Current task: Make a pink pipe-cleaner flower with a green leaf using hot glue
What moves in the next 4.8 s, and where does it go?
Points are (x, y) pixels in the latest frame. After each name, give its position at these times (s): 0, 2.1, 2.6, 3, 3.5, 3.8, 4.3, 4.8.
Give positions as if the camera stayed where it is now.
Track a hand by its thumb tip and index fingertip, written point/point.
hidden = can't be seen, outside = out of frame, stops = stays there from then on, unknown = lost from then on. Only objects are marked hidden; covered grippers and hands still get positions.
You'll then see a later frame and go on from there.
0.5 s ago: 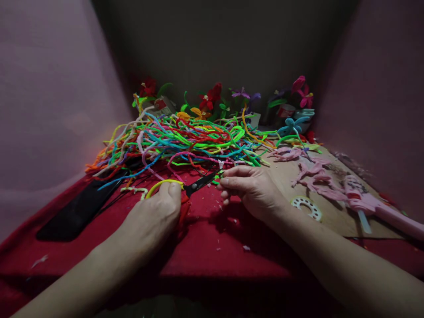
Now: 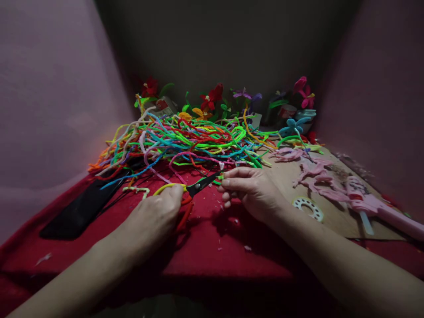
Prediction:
small pink and green pipe-cleaner flower bud: (221, 170) (240, 163) (243, 158) (245, 154) (248, 149) (247, 150) (237, 161) (216, 182)
thin dark green stem wire: hidden hidden hidden hidden (213, 184) (217, 181) (222, 185) (207, 155)
right hand: (223, 182)/(226, 180) (246, 155)/(248, 157) unknown

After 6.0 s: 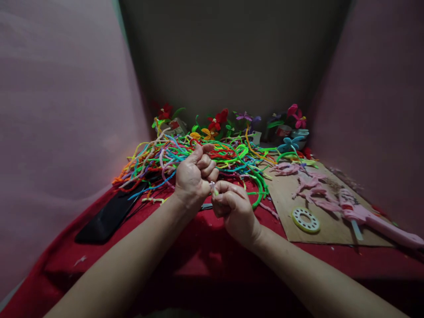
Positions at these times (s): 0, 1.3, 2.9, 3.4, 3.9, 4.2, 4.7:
small pink and green pipe-cleaner flower bud: (214, 188) (234, 180) (250, 160) (250, 161) (251, 161) (248, 162) (248, 164)
thin dark green stem wire: hidden (224, 159) (233, 181) (235, 181) (235, 180) (236, 175) (236, 176)
left hand: (202, 142)/(211, 147) (235, 169)/(232, 164) (240, 179)/(244, 183) (238, 179)/(242, 184) (239, 180)/(242, 183) (237, 177)/(240, 181) (238, 179)/(238, 187)
right hand: (218, 199)/(217, 200) (237, 191)/(238, 193) (246, 161)/(251, 164) unknown

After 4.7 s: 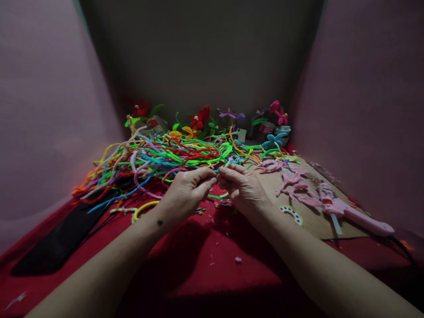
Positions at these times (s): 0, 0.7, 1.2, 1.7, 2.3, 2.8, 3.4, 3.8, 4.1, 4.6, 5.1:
small pink and green pipe-cleaner flower bud: (227, 164) (222, 170) (222, 170) (222, 171) (223, 175) (233, 174) (241, 182) (232, 176) (230, 175) (234, 180) (238, 183)
thin dark green stem wire: (215, 178) hidden hidden hidden (203, 199) (215, 200) (219, 206) (218, 194) (217, 192) hidden hidden
yellow-green tape roll with white perforated core: (291, 216) (291, 216) (291, 216) (291, 216) (285, 216) (272, 200) (239, 201) (241, 216) (238, 208) hidden hidden
left hand: (217, 181)/(218, 190) (215, 180)/(219, 183) (214, 182)/(219, 185) (217, 179)/(219, 182) (222, 179)/(217, 180) (231, 185)/(226, 191) (235, 190)/(236, 198) (231, 189)/(224, 201) (229, 186)/(224, 196) (232, 189)/(227, 200) (235, 193)/(231, 203)
right hand: (221, 170)/(226, 172) (219, 175)/(220, 181) (219, 177)/(220, 184) (218, 174)/(219, 172) (286, 222)/(273, 198) (275, 208)/(270, 178) (237, 203)/(236, 186) (234, 205)/(228, 205) (227, 201)/(226, 208) (237, 190)/(237, 201) (235, 194)/(234, 205)

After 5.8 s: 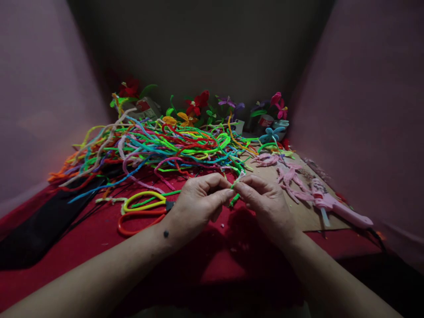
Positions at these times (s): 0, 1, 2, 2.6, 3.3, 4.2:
small pink and green pipe-cleaner flower bud: (239, 179) (241, 180) (245, 181) (248, 181) (245, 179) (246, 185)
left hand: (237, 191)/(234, 200) (241, 194)/(237, 199) (240, 189)/(228, 206) (240, 185)/(237, 185) (235, 192)/(242, 187) (234, 199)/(235, 197)
right hand: (235, 185)/(236, 193) (238, 188)/(237, 188) (242, 197)/(243, 189) (243, 191)/(246, 187) (240, 188)/(242, 185) (239, 194)/(236, 185)

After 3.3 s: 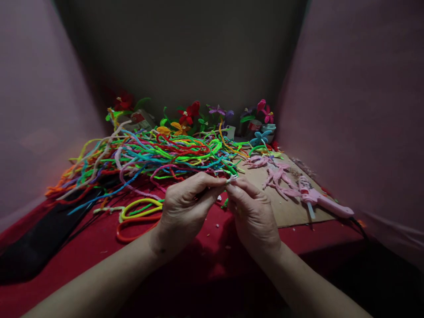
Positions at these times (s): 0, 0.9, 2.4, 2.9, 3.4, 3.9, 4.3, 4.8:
small pink and green pipe-cleaner flower bud: (232, 179) (231, 184) (229, 179) (231, 180) (229, 181) (223, 175) (224, 177) (231, 178)
thin dark green stem wire: hidden hidden hidden hidden (198, 221) (193, 222) (190, 222) (208, 209)
left hand: (223, 191)/(229, 187) (222, 197)/(222, 195) (222, 191)/(226, 193) (225, 187)/(212, 207) (223, 189)/(221, 204) (222, 187)/(221, 194) (221, 185)/(217, 199) (226, 191)/(225, 203)

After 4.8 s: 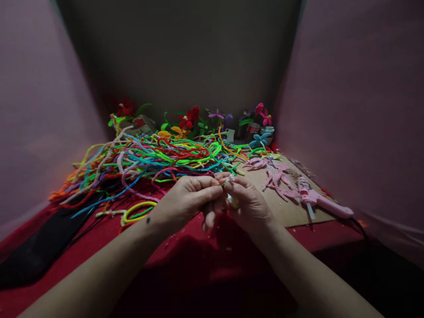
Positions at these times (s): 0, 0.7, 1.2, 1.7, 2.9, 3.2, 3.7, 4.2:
small pink and green pipe-cleaner flower bud: (230, 179) (226, 178) (212, 166) (215, 168) (219, 170) stops
thin dark green stem wire: (207, 210) (203, 210) (193, 196) (189, 210) (195, 208) (198, 201) (198, 205) (198, 208)
yellow-green tape roll with white perforated core: (233, 201) (231, 202) (221, 188) (225, 187) (226, 189) stops
left hand: (225, 192)/(225, 204) (221, 187)/(218, 200) (213, 177)/(210, 190) (213, 178)/(214, 189) (216, 180)/(216, 191) (218, 181)/(215, 191) (216, 185)/(216, 189) (219, 180)/(219, 193)
right hand: (225, 186)/(223, 184) (223, 187)/(218, 180) (209, 174)/(208, 174) (213, 174)/(212, 173) (217, 176)/(215, 175) (215, 176)/(214, 175) (215, 176)/(214, 175) (216, 177)/(208, 177)

